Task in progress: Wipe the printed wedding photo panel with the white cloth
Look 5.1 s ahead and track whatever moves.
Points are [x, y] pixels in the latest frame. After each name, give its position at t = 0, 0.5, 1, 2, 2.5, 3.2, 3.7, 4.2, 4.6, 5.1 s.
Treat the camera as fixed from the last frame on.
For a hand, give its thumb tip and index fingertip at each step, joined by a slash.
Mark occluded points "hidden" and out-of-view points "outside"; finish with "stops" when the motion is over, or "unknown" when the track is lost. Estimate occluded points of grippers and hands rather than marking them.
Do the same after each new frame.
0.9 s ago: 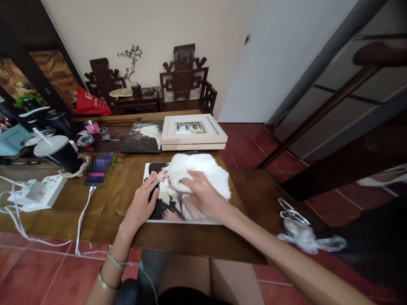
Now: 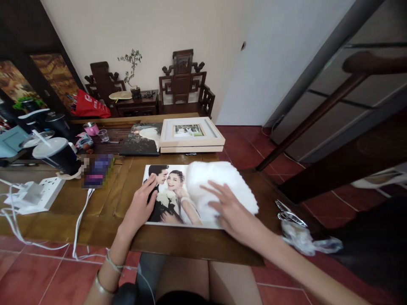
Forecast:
white fluffy cloth: [220, 193] [210, 176] [225, 230] [203, 194] [197, 212] [186, 193] [208, 182] [188, 218] [197, 174] [183, 166]
left hand: [157, 191]/[161, 178] [157, 191]/[158, 177] [158, 191]/[159, 176] [156, 191]/[158, 177] [155, 191]/[158, 177] [153, 190]/[158, 177] [154, 189]/[157, 176] [149, 186]/[154, 175] [157, 192]/[161, 180] [158, 191]/[162, 180]
right hand: [223, 212]/[207, 212] [215, 196]/[199, 194] [241, 277]/[222, 273] [205, 223]/[187, 216] [193, 250]/[179, 242] [179, 222]/[168, 214] [203, 201]/[189, 195] [193, 257]/[176, 252] [189, 185]/[179, 181] [182, 176]/[170, 175]

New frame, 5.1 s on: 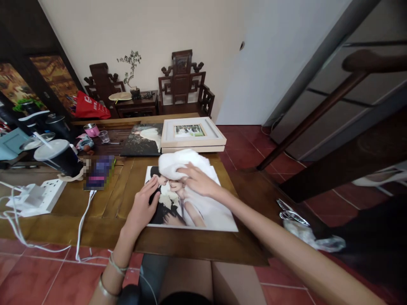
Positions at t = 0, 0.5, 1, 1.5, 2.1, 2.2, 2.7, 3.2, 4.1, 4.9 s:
white fluffy cloth: [185, 166] [221, 229] [211, 170] [212, 198] [210, 223] [204, 211] [194, 198] [196, 175] [187, 171] [220, 190]
right hand: [184, 176]/[172, 175] [241, 275]/[221, 272] [208, 189]/[195, 185] [215, 229]/[198, 225] [214, 267]/[197, 262] [208, 249]/[191, 244] [195, 233]/[178, 226] [188, 194]/[177, 188] [179, 186]/[168, 182] [225, 221]/[212, 220]

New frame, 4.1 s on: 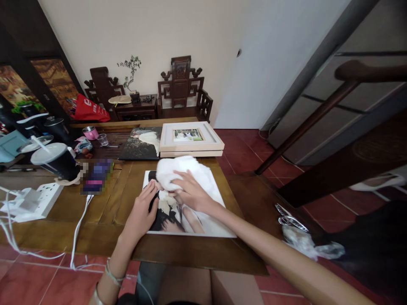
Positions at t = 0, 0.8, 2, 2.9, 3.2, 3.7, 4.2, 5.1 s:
white fluffy cloth: [185, 175] [218, 195] [210, 178] [202, 172] [203, 209] [197, 179] [199, 227] [206, 220]
right hand: [178, 191]/[166, 186] [223, 227]/[210, 227] [210, 199]/[196, 196] [196, 192]/[184, 188] [201, 244]/[185, 240] [192, 196]/[178, 191] [200, 271]/[184, 265] [218, 263]/[199, 259]

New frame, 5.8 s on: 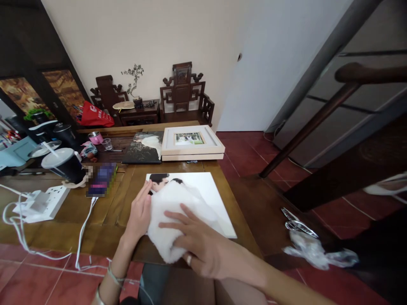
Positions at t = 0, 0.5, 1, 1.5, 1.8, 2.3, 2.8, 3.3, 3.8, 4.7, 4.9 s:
white fluffy cloth: [184, 219] [186, 176] [196, 173] [219, 224] [211, 183] [228, 231] [209, 174] [227, 237] [205, 179] [195, 180] [201, 221]
left hand: [149, 195]/[153, 182] [159, 199]/[162, 188] stops
right hand: [188, 256]/[171, 256] [177, 192]/[167, 188] [190, 185]/[180, 183] [229, 263]/[210, 262] [209, 197]/[198, 195] [237, 273]/[222, 272] [205, 183]/[195, 182] [239, 287]/[221, 282] [200, 198]/[189, 194] [188, 200]/[178, 195] [202, 262]/[185, 255]

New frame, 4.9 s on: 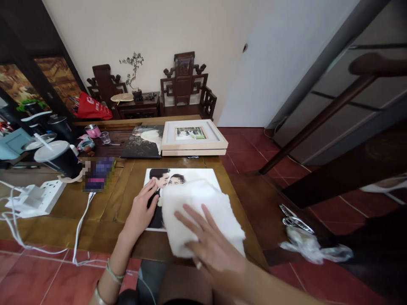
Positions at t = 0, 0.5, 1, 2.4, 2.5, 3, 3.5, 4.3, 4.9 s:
white fluffy cloth: [202, 218] [184, 170] [199, 225] [164, 170] [168, 171] [211, 194] [212, 170] [213, 176] [216, 195]
right hand: [202, 259]/[185, 251] [173, 187]/[165, 182] [200, 268]/[186, 264] [155, 183]/[144, 181] [161, 185]/[149, 183] [214, 220]/[201, 221] [208, 184]/[198, 182] [210, 196]/[199, 194] [218, 225]/[204, 224]

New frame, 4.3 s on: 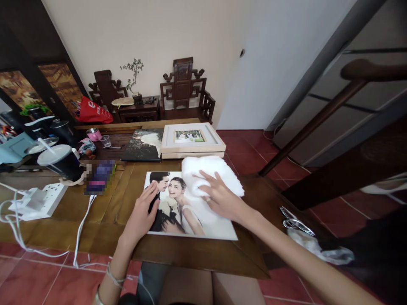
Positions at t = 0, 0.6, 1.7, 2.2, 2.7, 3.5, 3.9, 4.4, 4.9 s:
white fluffy cloth: [211, 178] [214, 197] [209, 176] [219, 221] [212, 182] [199, 179] [197, 222] [184, 184] [207, 201]
right hand: [209, 198]/[198, 196] [216, 227]/[202, 226] [204, 192]/[194, 190] [228, 265]/[212, 264] [212, 201]/[200, 198] [189, 197]/[180, 191] [195, 263]/[181, 257] [174, 207]/[166, 200] [199, 223]/[189, 219]

